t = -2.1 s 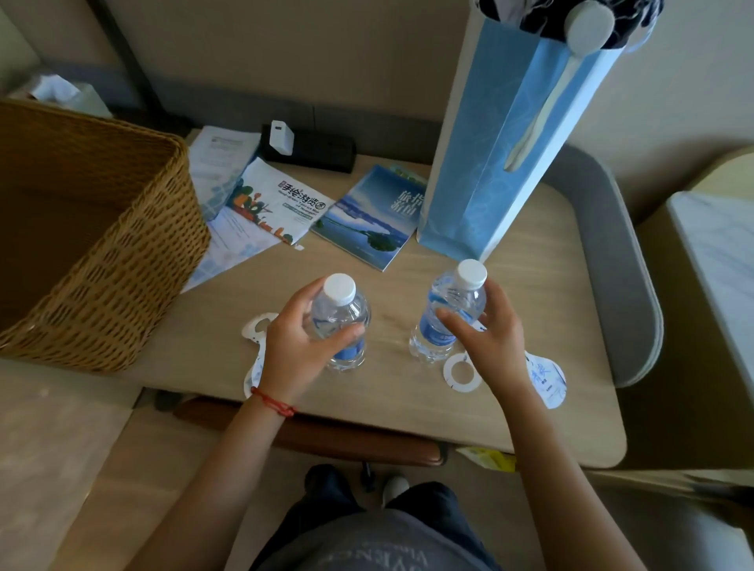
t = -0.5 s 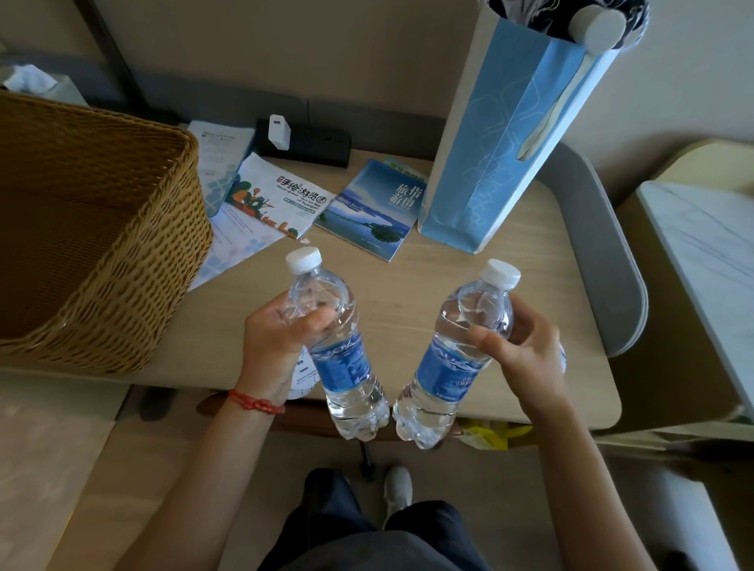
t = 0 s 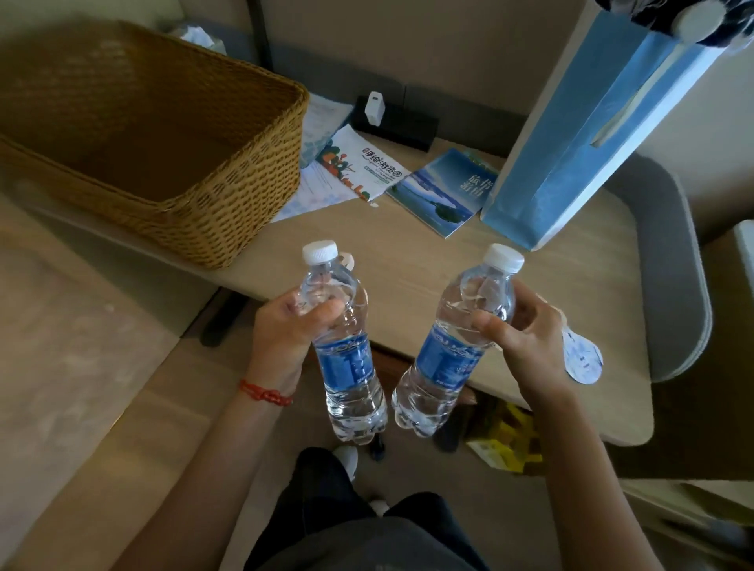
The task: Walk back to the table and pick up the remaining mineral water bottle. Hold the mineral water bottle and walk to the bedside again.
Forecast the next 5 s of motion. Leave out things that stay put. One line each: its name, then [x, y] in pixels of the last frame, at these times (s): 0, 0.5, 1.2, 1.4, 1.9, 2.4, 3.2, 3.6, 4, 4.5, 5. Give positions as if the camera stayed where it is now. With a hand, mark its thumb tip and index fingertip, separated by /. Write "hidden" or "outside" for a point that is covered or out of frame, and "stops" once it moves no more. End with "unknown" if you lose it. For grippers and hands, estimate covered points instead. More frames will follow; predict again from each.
clear water bottle with blue label: [342, 350] [258, 529] outside outside outside hidden hidden hidden hidden hidden hidden
clear water bottle with blue label: [455, 346] [393, 468] outside outside outside hidden hidden hidden hidden hidden hidden
left hand: [343, 304]/[344, 291] [233, 470]/[224, 466] outside outside unknown
right hand: [473, 316]/[468, 286] [387, 436]/[383, 389] outside outside outside unknown

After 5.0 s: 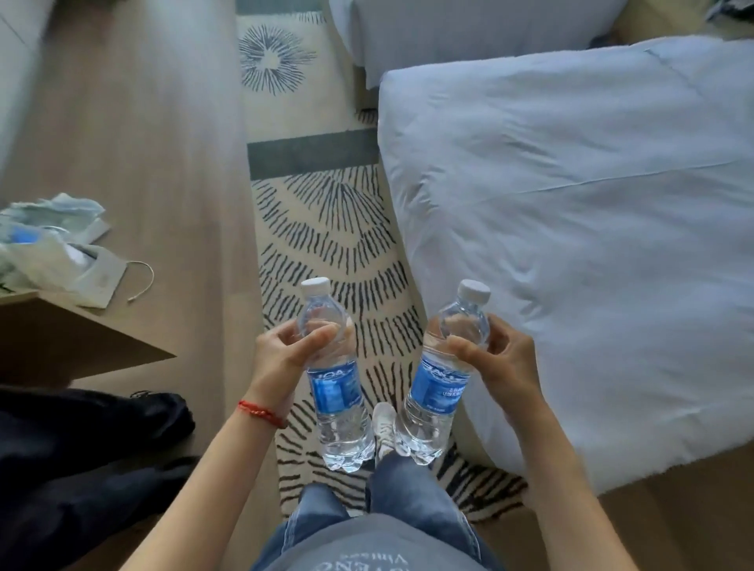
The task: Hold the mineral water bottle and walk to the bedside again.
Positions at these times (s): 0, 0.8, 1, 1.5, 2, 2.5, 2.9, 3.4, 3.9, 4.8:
clear water bottle with blue label: [335, 378] [252, 105] [224, 53] outside outside outside outside outside outside outside
clear water bottle with blue label: [441, 377] [324, 104] [293, 50] outside outside outside outside outside outside outside
left hand: [338, 336]/[333, 322] [248, 66]/[251, 83] [224, 16]/[229, 36] outside outside outside outside outside outside outside
right hand: [447, 343]/[449, 321] [320, 83]/[326, 73] [293, 35]/[296, 22] outside outside outside outside outside outside outside

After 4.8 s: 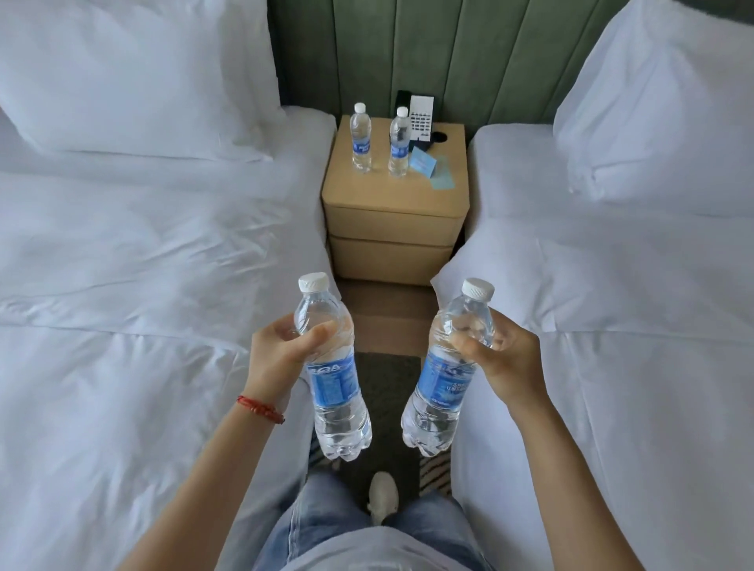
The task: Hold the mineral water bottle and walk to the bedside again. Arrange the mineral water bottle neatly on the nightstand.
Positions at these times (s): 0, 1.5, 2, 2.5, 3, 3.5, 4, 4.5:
clear water bottle with blue label: [332, 371] [370, 126] [366, 142] [364, 153] [366, 155] stops
clear water bottle with blue label: [447, 371] [418, 129] [407, 145] [406, 155] stops
left hand: [334, 322]/[332, 321] [382, 109]/[368, 96] [378, 132]/[363, 121] [376, 146]/[361, 136] [377, 148]/[364, 136] [377, 153]/[364, 140] [374, 130]/[362, 124] [361, 107]/[353, 102]
right hand: [454, 332]/[454, 312] [409, 111]/[421, 99] [397, 134]/[411, 122] [394, 147]/[407, 137] [396, 151]/[410, 138] [396, 150]/[411, 140] [402, 118]/[410, 115] [397, 112]/[405, 108]

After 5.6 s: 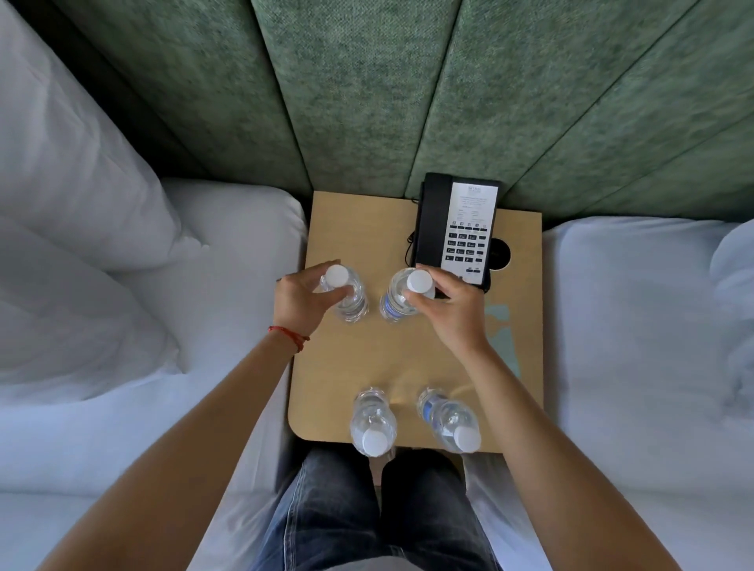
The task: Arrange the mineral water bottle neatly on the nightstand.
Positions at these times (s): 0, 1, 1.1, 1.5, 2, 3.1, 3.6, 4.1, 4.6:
clear water bottle with blue label: [345, 294] [352, 200] [352, 200] [352, 199] [352, 198] [359, 184] stops
clear water bottle with blue label: [405, 295] [399, 203] [398, 204] [399, 202] [399, 202] [398, 188] stops
left hand: [347, 290]/[335, 264] [357, 189]/[350, 165] [358, 189]/[348, 167] [356, 187]/[349, 168] [357, 185]/[348, 165] [365, 170]/[354, 146] [361, 170]/[355, 149] [362, 174]/[356, 152] [357, 204]/[345, 180]
right hand: [403, 291]/[416, 269] [394, 191]/[405, 170] [394, 192]/[405, 171] [396, 190]/[405, 173] [391, 184]/[403, 169] [393, 176]/[406, 153] [394, 172]/[404, 152] [395, 173]/[407, 152] [414, 205]/[429, 185]

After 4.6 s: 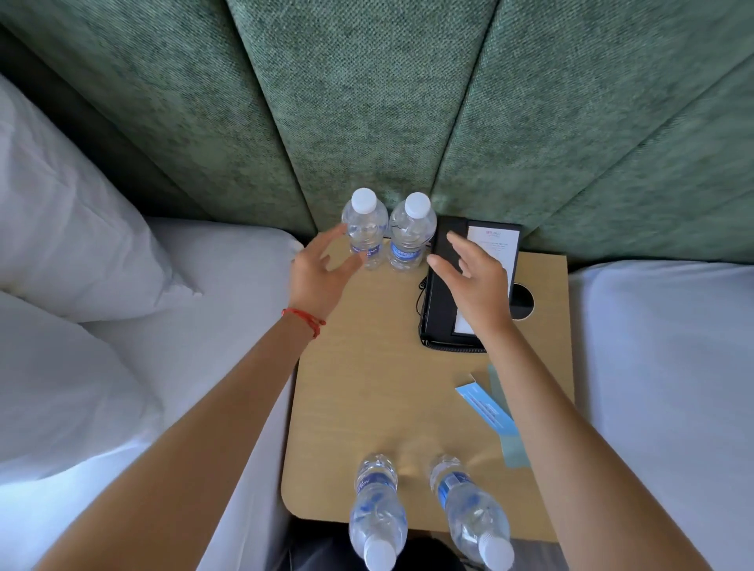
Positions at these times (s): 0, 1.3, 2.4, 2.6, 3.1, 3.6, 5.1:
clear water bottle with blue label: [378, 506] [375, 502] [343, 386] [342, 331] [351, 276] stops
clear water bottle with blue label: [469, 509] [470, 503] [421, 376] [412, 329] [408, 281] stops
left hand: [363, 255]/[350, 228] [397, 552]/[374, 503] [344, 383]/[334, 355] [343, 323]/[335, 296] [354, 262]/[347, 240] [356, 271]/[350, 243] [365, 276]/[348, 251]
right hand: [428, 256]/[445, 233] [478, 570]/[482, 516] [423, 378]/[430, 355] [411, 325]/[418, 300] [403, 269]/[411, 249] stops

